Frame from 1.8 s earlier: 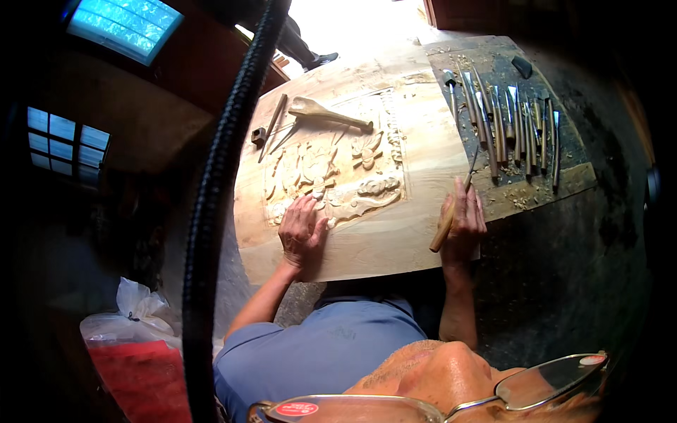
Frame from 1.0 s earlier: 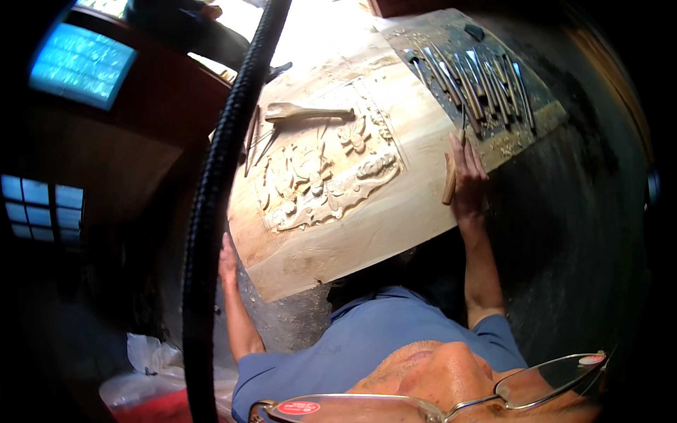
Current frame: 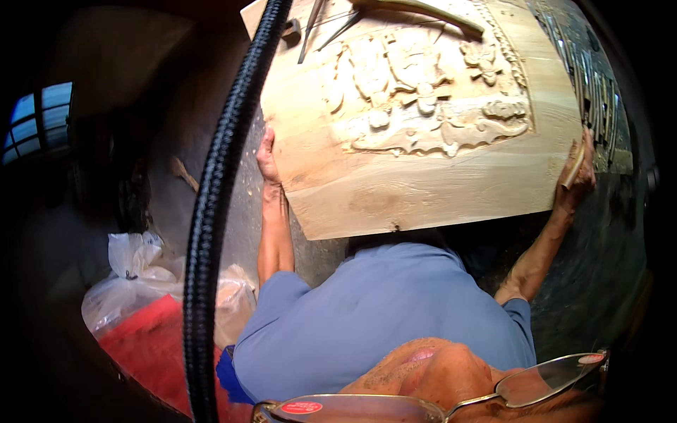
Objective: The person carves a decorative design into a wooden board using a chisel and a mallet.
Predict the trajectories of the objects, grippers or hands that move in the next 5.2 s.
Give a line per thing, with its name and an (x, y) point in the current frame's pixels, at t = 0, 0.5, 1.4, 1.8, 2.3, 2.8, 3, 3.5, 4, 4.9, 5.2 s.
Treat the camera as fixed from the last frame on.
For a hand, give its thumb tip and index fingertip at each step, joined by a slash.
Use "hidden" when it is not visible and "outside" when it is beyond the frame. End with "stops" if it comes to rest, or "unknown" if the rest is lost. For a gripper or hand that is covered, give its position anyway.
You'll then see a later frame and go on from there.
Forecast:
wood-handled carving chisel: (580, 157) (589, 156) (371, 219) (357, 222) stops
carved wooden board: (413, 100) (408, 104) (388, 116) stops
left hand: (268, 128)/(289, 113) (279, 129)/(281, 114) (349, 214)/(351, 177) (353, 229)/(350, 183) (358, 231)/(352, 188) (361, 224)/(352, 186) (360, 223)/(352, 186) (346, 238)/(350, 185) (347, 265)/(348, 184) (350, 271)/(352, 192) (350, 268)/(350, 191)
right hand: (578, 143)/(586, 126) (585, 145)/(594, 134) (355, 227)/(369, 202) (343, 233)/(355, 203) (357, 234)/(359, 209) (360, 228)/(357, 203) (359, 227)/(355, 202) (362, 226)/(353, 198) (362, 221)/(347, 198) (367, 226)/(354, 205) (363, 224)/(351, 201)

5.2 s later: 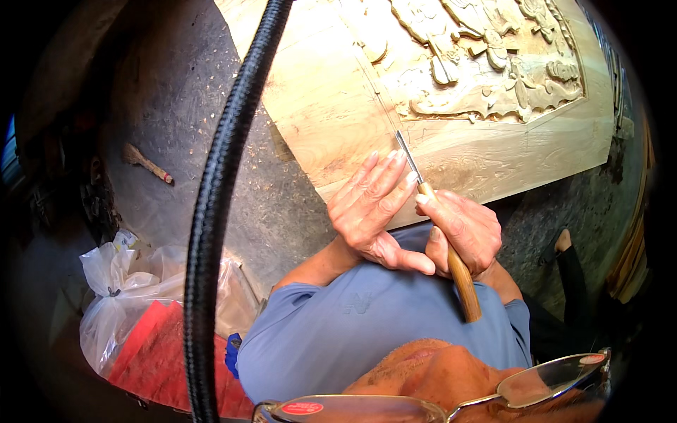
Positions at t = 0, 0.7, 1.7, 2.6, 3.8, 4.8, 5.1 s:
wood-handled carving chisel: (441, 223) (441, 223) (434, 222) (437, 216) (436, 208) (438, 201) (427, 181)
left hand: (437, 277)/(410, 173) (435, 273)/(408, 172) (430, 272)/(405, 170) (438, 257)/(409, 167) (437, 253)/(408, 163) (436, 235)/(408, 156) (437, 229)/(400, 145)
right hand: (442, 218)/(427, 193) (438, 218)/(425, 189) (427, 217)/(417, 190) (431, 213)/(418, 191) (429, 203)/(415, 184) (428, 193)/(412, 179) (419, 175)/(404, 159)

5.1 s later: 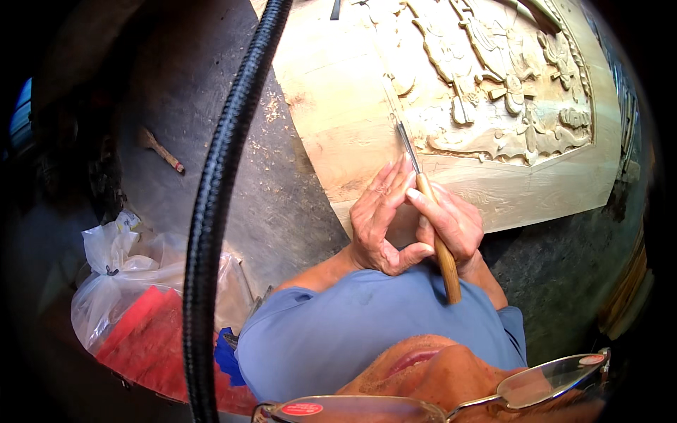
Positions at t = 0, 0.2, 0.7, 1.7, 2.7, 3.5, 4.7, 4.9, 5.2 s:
wood-handled carving chisel: (433, 209) (470, 224) (496, 55) outside (444, 190) (436, 177) (454, 228) (455, 234) (449, 226)
left hand: (436, 254)/(412, 174) (429, 275)/(418, 193) (439, 185)/(418, 122) (434, 172)/(431, 119) (437, 159)/(453, 149) (438, 144)/(449, 129) (441, 177)/(451, 163) (442, 189)/(457, 174) (425, 200)/(414, 168)
right hand: (426, 202)/(414, 188) (467, 239)/(459, 207) (477, 42)/(465, 27) outside (480, 210)/(498, 202) (484, 180)/(476, 183) (434, 250)/(456, 213) (435, 256)/(455, 217) (425, 244)/(448, 206)

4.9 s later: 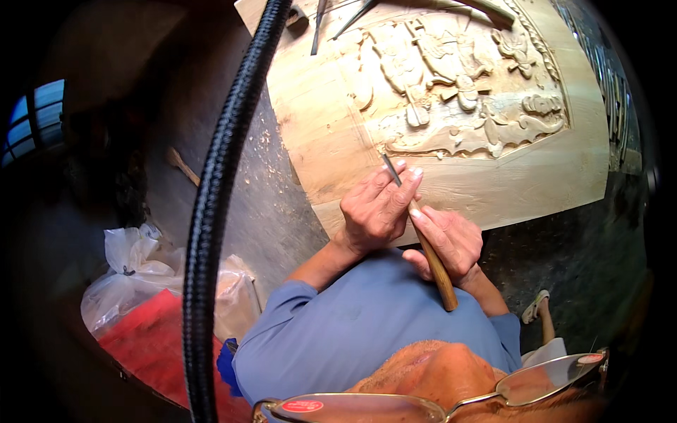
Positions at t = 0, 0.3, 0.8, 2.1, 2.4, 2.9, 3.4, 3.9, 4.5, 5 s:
wood-handled carving chisel: (421, 229) (410, 218) (395, 227) (402, 234) (400, 231) (399, 225) (390, 208) (403, 226) (398, 222) (393, 210)
left hand: (412, 190)/(419, 171) (390, 197)/(377, 168) (368, 247)/(380, 188) (393, 289)/(382, 192) (391, 284)/(380, 191) (397, 277)/(380, 185) (393, 271)/(374, 176) (396, 279)/(383, 188) (394, 278)/(380, 184) (386, 267)/(376, 173)
right hand: (400, 250)/(417, 210) (388, 236)/(408, 199) (378, 241)/(392, 203) (400, 239)/(389, 208) (397, 237)/(385, 206) (399, 228)/(385, 200) (389, 213)/(374, 185) (404, 234)/(386, 205) (398, 226)/(380, 198) (392, 215)/(377, 187)

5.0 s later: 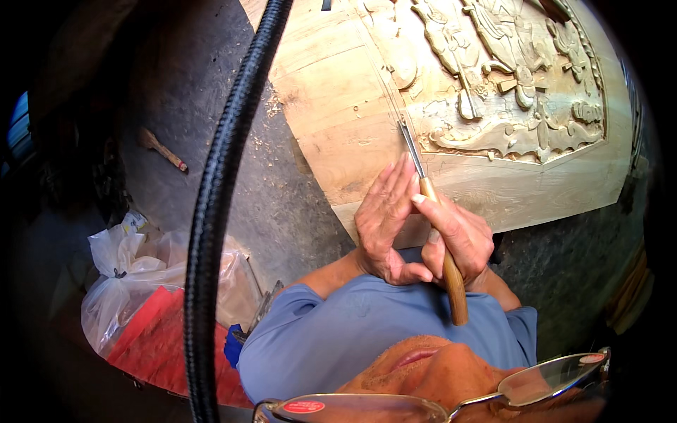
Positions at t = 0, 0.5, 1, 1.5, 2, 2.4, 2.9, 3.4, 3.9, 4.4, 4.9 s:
wood-handled carving chisel: (438, 220) (448, 228) (446, 237) (443, 231) (440, 211) (447, 229) (444, 225) (444, 222) (436, 204) (442, 216) (438, 205)
left hand: (431, 284)/(415, 173) (436, 288)/(424, 185) (433, 290)/(416, 179) (435, 307)/(418, 180) (438, 294)/(412, 173) (437, 296)/(419, 178) (438, 300)/(419, 173) (442, 291)/(418, 172) (436, 283)/(411, 159) (438, 294)/(417, 171) (439, 282)/(415, 164)
right hand: (434, 222)/(422, 195) (447, 234)/(434, 209) (443, 238)/(430, 213) (437, 236)/(426, 208) (437, 218)/(423, 194) (445, 235)/(431, 212) (439, 230)/(427, 204) (438, 226)/(425, 203) (433, 211)/(419, 189) (438, 223)/(426, 201) (436, 214)/(420, 193)

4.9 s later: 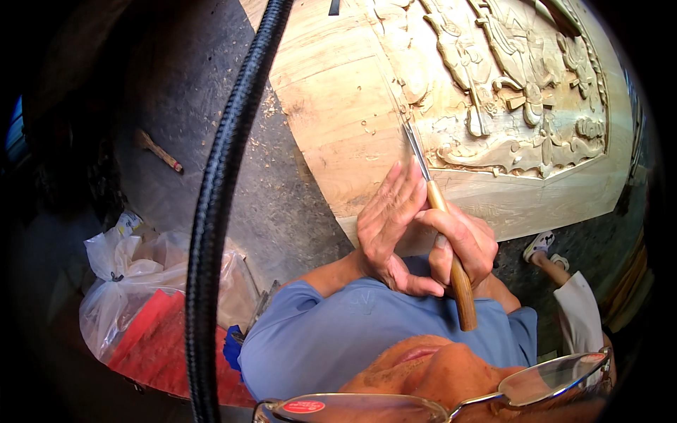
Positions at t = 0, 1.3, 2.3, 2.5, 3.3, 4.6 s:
wood-handled carving chisel: (443, 222) (439, 216) (532, 187) (513, 79) outside (446, 218)
left hand: (442, 294)/(422, 181) (442, 288)/(416, 177) (418, 217)/(399, 193) (402, 177)/(392, 175) (387, 166)/(380, 161) (430, 293)/(415, 163)
right hand: (440, 230)/(427, 210) (437, 227)/(425, 205) (538, 192)/(523, 128) (508, 53)/(461, 29) outside (433, 220)/(433, 181)

